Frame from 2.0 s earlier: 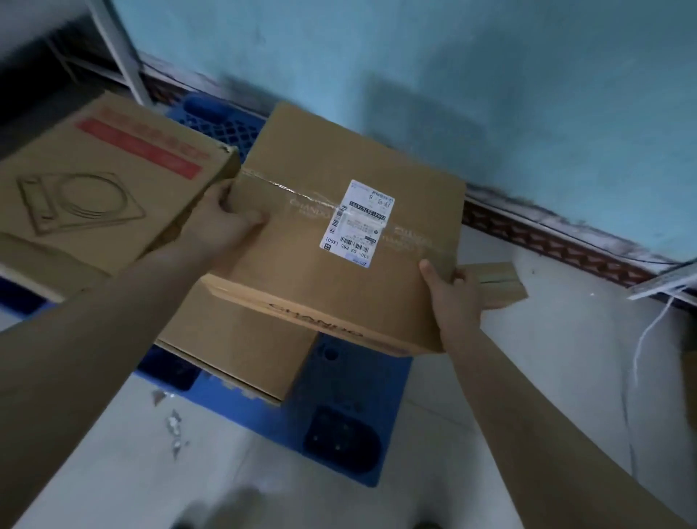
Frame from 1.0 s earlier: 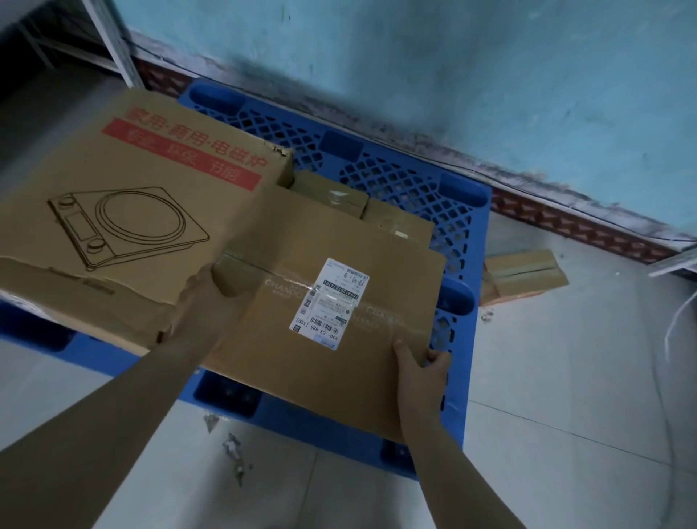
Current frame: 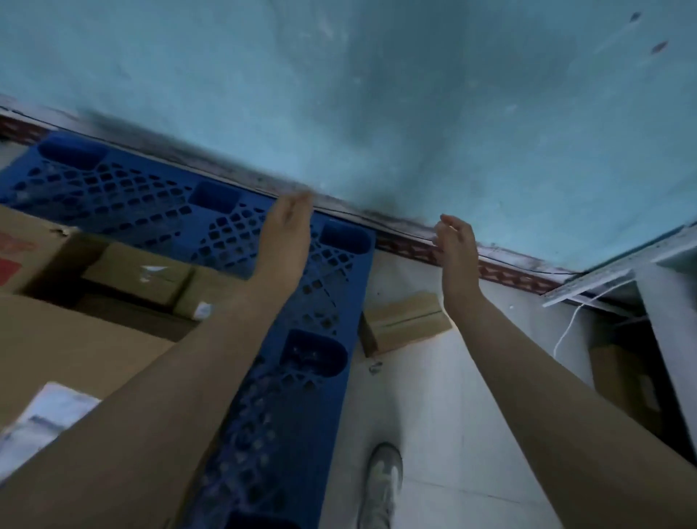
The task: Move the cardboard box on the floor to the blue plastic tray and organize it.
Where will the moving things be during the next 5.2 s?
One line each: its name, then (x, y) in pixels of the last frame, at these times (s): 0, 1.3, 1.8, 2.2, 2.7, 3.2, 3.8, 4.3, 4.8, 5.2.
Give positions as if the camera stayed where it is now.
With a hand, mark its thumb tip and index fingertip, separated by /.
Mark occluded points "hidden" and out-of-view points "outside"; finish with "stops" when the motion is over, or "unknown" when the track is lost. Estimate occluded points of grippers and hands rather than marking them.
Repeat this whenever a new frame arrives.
CHANDO cardboard box with white label: (65, 382) (65, 382) (65, 382) (65, 382) (65, 382) (65, 382) (65, 382) (82, 433) (120, 401) (129, 395)
narrow taped cardboard box: (405, 323) (420, 278) (281, 120) (132, 146) (138, 265) (130, 270) (112, 275) (82, 294) stops
left hand: (306, 196)/(313, 190) (387, 267)/(372, 264) (202, 55)/(197, 51) (39, 82)/(36, 89) (76, 233)/(74, 230) (66, 234)/(65, 215) (36, 260)/(29, 253) outside outside outside
right hand: (435, 226)/(434, 218) (457, 266)/(469, 272) (357, 151)/(374, 160) (242, 178)/(274, 186) (223, 271)/(243, 277) (233, 271)/(248, 283) (229, 296)/(245, 295) (203, 394)/(215, 396) (177, 400)/(217, 369) (168, 404)/(217, 371)

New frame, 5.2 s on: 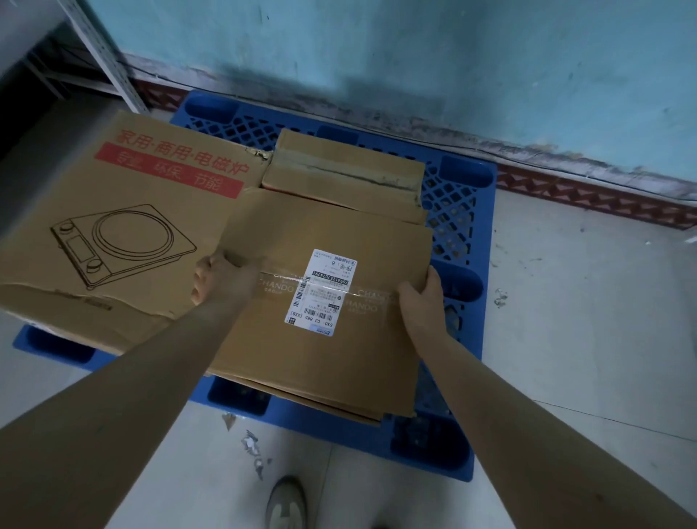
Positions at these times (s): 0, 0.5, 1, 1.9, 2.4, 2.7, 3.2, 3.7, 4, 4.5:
narrow taped cardboard box: (345, 176) (337, 165) (344, 171) (164, 135) (173, 143) stops
left hand: (253, 260)/(225, 255) (260, 172)/(264, 173) (285, 141)/(294, 147) (78, 96)/(62, 93) (195, 38)/(196, 37) (313, 159)/(305, 165) (303, 184)/(280, 185) (298, 162)/(297, 169) (312, 167)/(314, 174) (309, 187)/(307, 178)
right hand: (403, 282)/(427, 262) (421, 192)/(440, 189) (397, 175)/(422, 180) (226, 119)/(240, 126) (334, 135)/(334, 140) (360, 168)/(357, 170) (312, 194)/(328, 178) (331, 200)/(332, 170) (330, 191)/(330, 176) (343, 188)/(338, 179)

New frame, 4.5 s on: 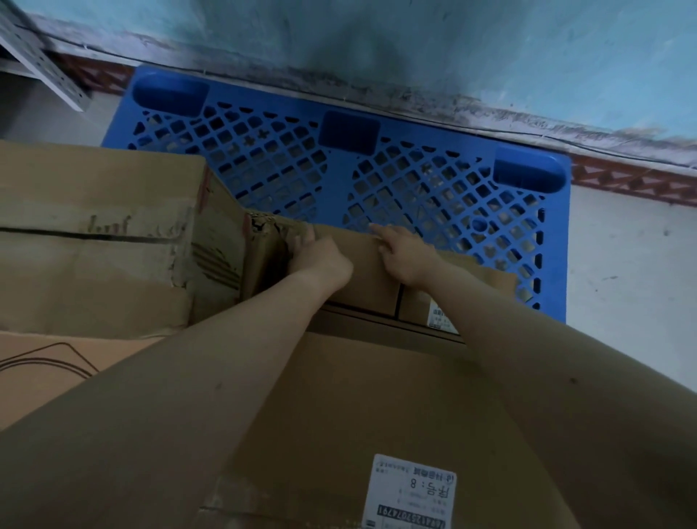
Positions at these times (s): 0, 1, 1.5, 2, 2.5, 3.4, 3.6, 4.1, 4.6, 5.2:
CHANDO cardboard box with white label: (381, 447) (381, 447) (381, 447) (381, 447) (381, 447) (381, 447) (381, 447) (379, 444) (377, 446) (395, 454)
narrow taped cardboard box: (109, 240) (109, 240) (106, 215) (337, 138) (423, 245) (423, 280) (420, 263) stops
small brown cardboard box: (357, 270) (315, 282) (315, 282) (315, 282) hidden hidden hidden hidden hidden hidden
left hand: (333, 259)/(326, 234) outside outside (183, 84)/(127, 32) (347, 220)/(305, 193) (314, 265)/(291, 250) (274, 293)/(265, 277) (251, 382)/(230, 351) (254, 369)/(224, 314) (273, 344)/(314, 328)
right hand: (382, 244)/(370, 224) (109, 144)/(214, 127) (198, 208)/(251, 175) (489, 132)/(515, 112) (545, 245)/(559, 216) (536, 290)/(557, 264) (561, 311)/(576, 286) (543, 418)/(559, 409) (539, 398)/(573, 381) (658, 478)/(624, 379)

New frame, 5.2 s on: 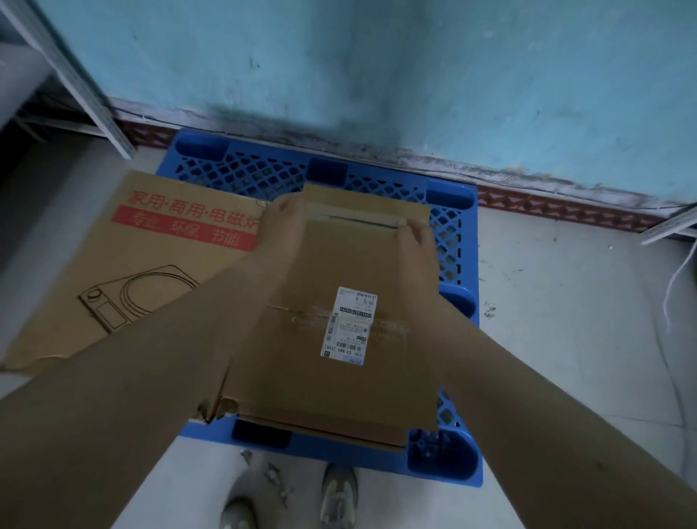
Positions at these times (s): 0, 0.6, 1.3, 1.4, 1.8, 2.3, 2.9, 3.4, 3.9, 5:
CHANDO cardboard box with white label: (343, 325) (343, 325) (343, 325) (343, 325) (343, 325) (350, 341) (343, 366) (338, 373) stops
flat plain cardboard box: (321, 433) (321, 433) (321, 433) (321, 433) (321, 433) (321, 433) (321, 433) (316, 417) (324, 398) (358, 386)
left hand: (301, 194)/(311, 197) (115, 318)/(142, 325) (226, 450)/(231, 439) (230, 434)/(226, 430) (244, 415)/(234, 392) (251, 399)/(248, 373) (250, 413)/(236, 406) (257, 429)/(239, 401) (259, 416)/(243, 393) (158, 421)/(154, 416)
right hand: (403, 230)/(406, 218) (260, 355)/(264, 324) (280, 462)/(278, 447) (299, 450)/(301, 435) (305, 446)/(310, 431) (369, 439)/(408, 419) (384, 438)/(410, 435) (365, 444)/(410, 439) (369, 433)/(413, 435) (215, 433)/(224, 421)

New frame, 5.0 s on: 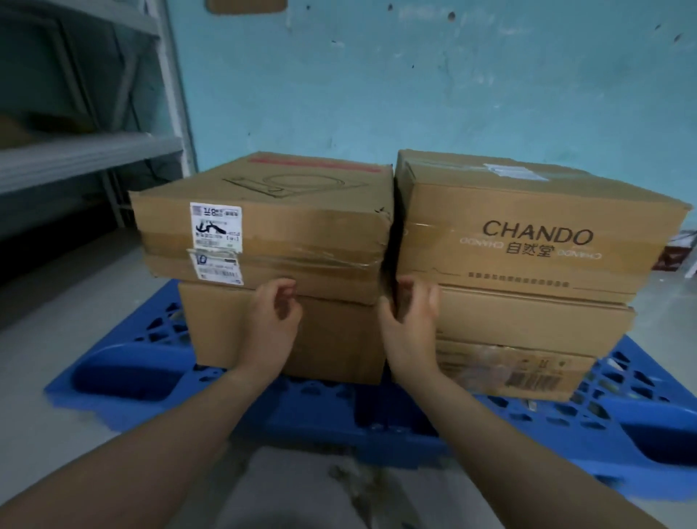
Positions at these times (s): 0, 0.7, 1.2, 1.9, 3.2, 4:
large induction cooker box: (272, 224) (283, 232) (297, 229) (276, 228) stops
left hand: (295, 300)/(297, 282) (186, 256)/(156, 236) (199, 275)/(160, 254) (211, 308)/(184, 298) (283, 275)/(235, 242) (382, 317)/(363, 275)
right hand: (382, 297)/(394, 278) (373, 292)/(385, 295) (386, 303)/(398, 303) (388, 325)/(388, 326) (471, 301)/(490, 281) (523, 324)/(534, 310)

